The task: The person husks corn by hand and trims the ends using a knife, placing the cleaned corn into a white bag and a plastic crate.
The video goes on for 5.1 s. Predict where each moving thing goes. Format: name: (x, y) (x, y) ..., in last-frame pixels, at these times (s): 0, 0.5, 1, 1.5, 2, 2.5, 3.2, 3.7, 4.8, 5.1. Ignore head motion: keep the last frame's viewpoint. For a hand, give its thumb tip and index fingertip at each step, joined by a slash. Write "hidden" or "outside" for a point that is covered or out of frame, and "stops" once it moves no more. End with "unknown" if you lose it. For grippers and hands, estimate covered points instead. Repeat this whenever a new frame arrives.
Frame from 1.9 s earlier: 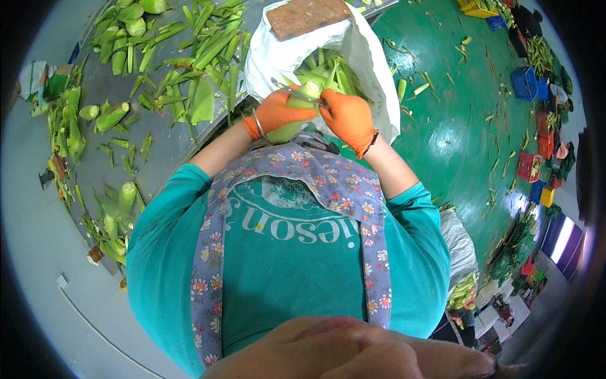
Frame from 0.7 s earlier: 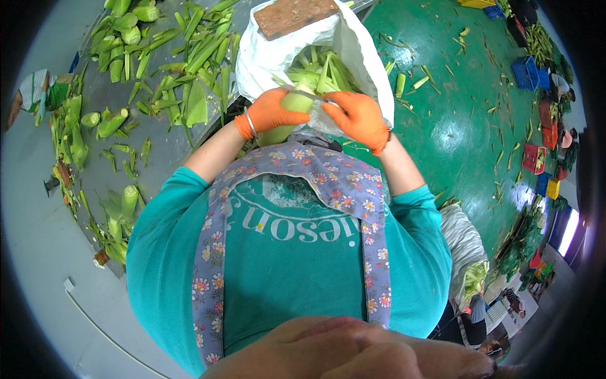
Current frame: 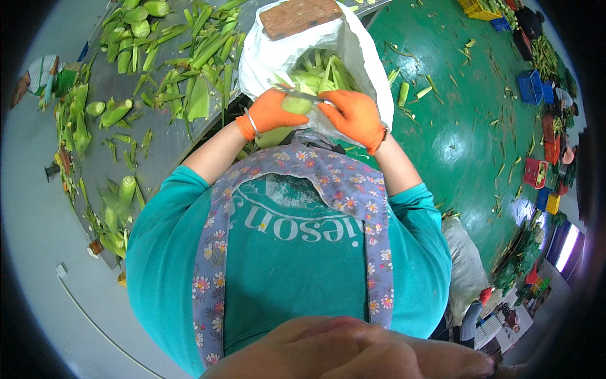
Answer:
curved knife with wooden handle: (311, 98) (298, 87) (281, 103) (264, 78) (301, 91) (228, 61) (340, 40) (305, 53) (335, 56) (368, 67)
ear of corn: (289, 114) (274, 106) (218, 223) hidden hidden hidden hidden hidden hidden hidden
ear of corn: hidden hidden hidden (136, 24) (148, 20) (219, 44) (258, 89) (274, 84) (290, 73) (291, 77)
left hand: (306, 122)/(302, 102) (283, 118)/(269, 100) (221, 212)/(215, 219) (137, 32)/(134, 33) (140, 18)/(144, 20) (210, 44)/(227, 30) (238, 75)/(276, 76) (278, 84)/(291, 73) (287, 85)/(298, 73) (280, 81)/(305, 70)
right hand: (330, 107)/(332, 100) (311, 99)/(315, 93) (275, 108)/(274, 98) (261, 87)/(265, 76) (298, 97)/(303, 89) (246, 72)/(238, 34) (338, 53)/(340, 35) (292, 78)/(290, 73) (321, 85)/(311, 70) (355, 87)/(338, 71)

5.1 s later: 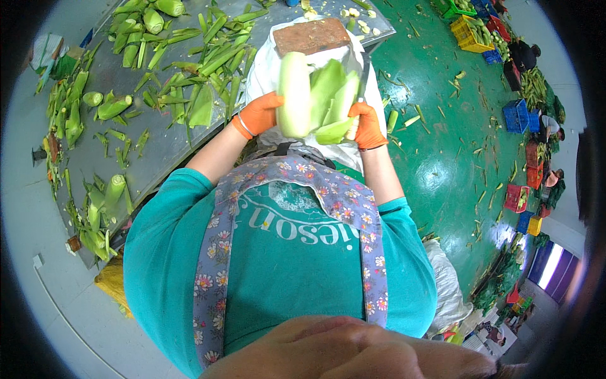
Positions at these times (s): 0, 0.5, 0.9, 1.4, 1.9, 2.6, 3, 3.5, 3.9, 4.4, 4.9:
curved knife with wooden handle: (363, 93) (330, 95) (305, 63) (275, 78) (240, 79) (244, 93) (290, 80) (366, 78) (287, 72) (298, 69) (300, 66)
ear of corn: (294, 95) (233, 128) (209, 243) hidden hidden hidden hidden hidden hidden hidden hidden
ear of corn: (114, 107) (114, 107) (114, 107) (117, 110) (134, 98) (234, 80) (258, 103) (235, 118) (268, 97) (281, 103) (275, 106)
left hand: (285, 97)/(307, 90) (230, 128)/(245, 121) (213, 233)/(208, 239) (111, 117)/(104, 102) (141, 95)/(133, 99) (230, 71)/(242, 68) (244, 76)/(261, 76) (212, 109)/(250, 105) (273, 108)/(274, 90) (269, 114)/(276, 100) (275, 119)/(279, 95)
right hand: (350, 110)/(336, 94) (331, 109)/(334, 105) (303, 80)/(303, 77) (288, 93)/(281, 84) (247, 92)/(244, 81) (262, 107)/(254, 70) (293, 93)/(289, 70) (356, 87)/(360, 72) (277, 97)/(281, 80) (291, 97)/(290, 86) (292, 95)/(288, 86)

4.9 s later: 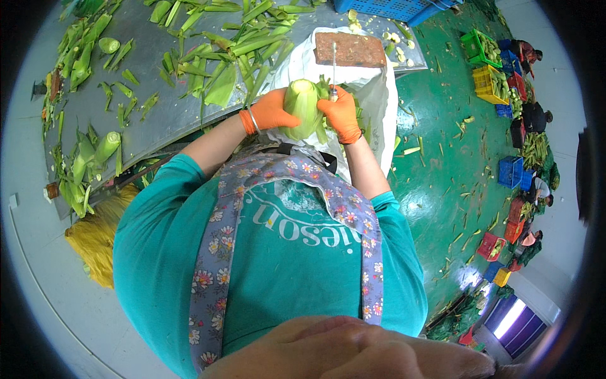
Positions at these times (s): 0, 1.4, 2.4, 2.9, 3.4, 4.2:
curved knife with wooden handle: (334, 76) (349, 71) (385, 84) (336, 95) (373, 107) (251, 123)
ear of corn: (301, 108) (314, 88) (296, 77) (285, 85) (173, 199) (233, 172)
left hand: (298, 121)/(307, 98) (315, 79)/(327, 68) (303, 83)/(307, 58) (268, 71)/(279, 62) (170, 186)/(174, 192) (235, 184)/(226, 162)
right hand: (319, 102)/(317, 91) (332, 89)/(331, 75) (371, 99)/(363, 100) (320, 130)/(317, 119) (364, 113)/(367, 98) (245, 139)/(242, 134)

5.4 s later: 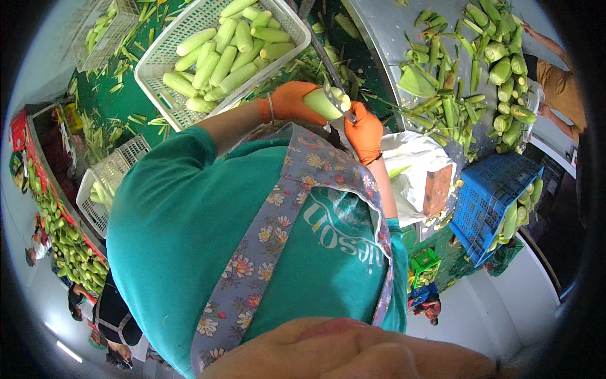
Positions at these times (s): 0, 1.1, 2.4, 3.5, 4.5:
curved knife with wooden handle: (340, 105) (358, 84) (415, 205) hidden hidden
ear of corn: hidden outside (430, 225) (449, 215) (417, 226)
left hand: (320, 125)/(325, 103) outside (429, 200)/(422, 213) (453, 186)/(429, 190) (418, 202)/(416, 196)
right hand: (348, 116)/(351, 108) (363, 104)/(367, 95) (400, 207)/(420, 221) (409, 204)/(401, 213) (392, 204)/(395, 204)

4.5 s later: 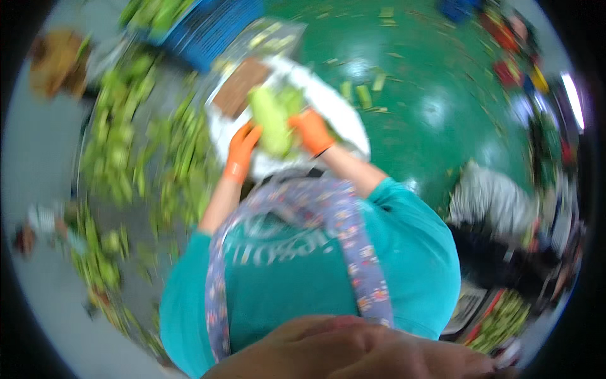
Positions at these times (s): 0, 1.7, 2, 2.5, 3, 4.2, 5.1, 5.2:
curved knife with wooden handle: hidden hidden (298, 103) (279, 114) (281, 144) (260, 147) (265, 149) (254, 144)
ear of corn: (270, 121) (238, 136) (198, 147) (256, 141) (270, 148) (266, 302) hidden hidden
left hand: (255, 133)/(256, 125) (224, 126)/(227, 123) (176, 144)/(185, 137) (247, 150)/(221, 109) (283, 161)/(271, 143) (273, 292)/(268, 297) (124, 147)/(129, 146) (124, 156)/(128, 152)
right hand: (284, 136)/(282, 128) (294, 114)/(293, 116) (291, 107)/(294, 99) (273, 133)/(267, 133) (295, 150)/(290, 144) (277, 151)/(269, 146) (272, 163)/(273, 151) (260, 157)/(261, 144)

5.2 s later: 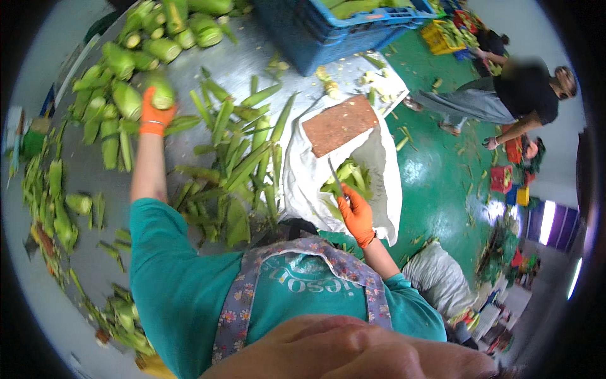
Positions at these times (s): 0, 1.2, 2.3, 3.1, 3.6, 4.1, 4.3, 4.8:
curved knife with wooden handle: (339, 183) (396, 166) (366, 184) (425, 190) (369, 194) (391, 187) (377, 185) (353, 214)
ear of corn: (160, 92) (294, 230) (325, 205) (257, 151) (334, 227) (332, 221) (293, 203) (336, 233)
left hand: (152, 89)/(159, 85) (280, 232)/(304, 214) (326, 222)/(324, 198) (226, 155)/(246, 136) (347, 234)/(346, 194) (339, 234)/(341, 188) (299, 209)/(301, 170) (353, 231)/(351, 212)
right hand: (340, 201)/(344, 187) (387, 171)/(394, 150) (342, 204)/(345, 196) (411, 191)/(408, 183) (351, 219)/(345, 201) (376, 195)/(369, 195) (378, 188)/(379, 185) (366, 222)/(368, 214)

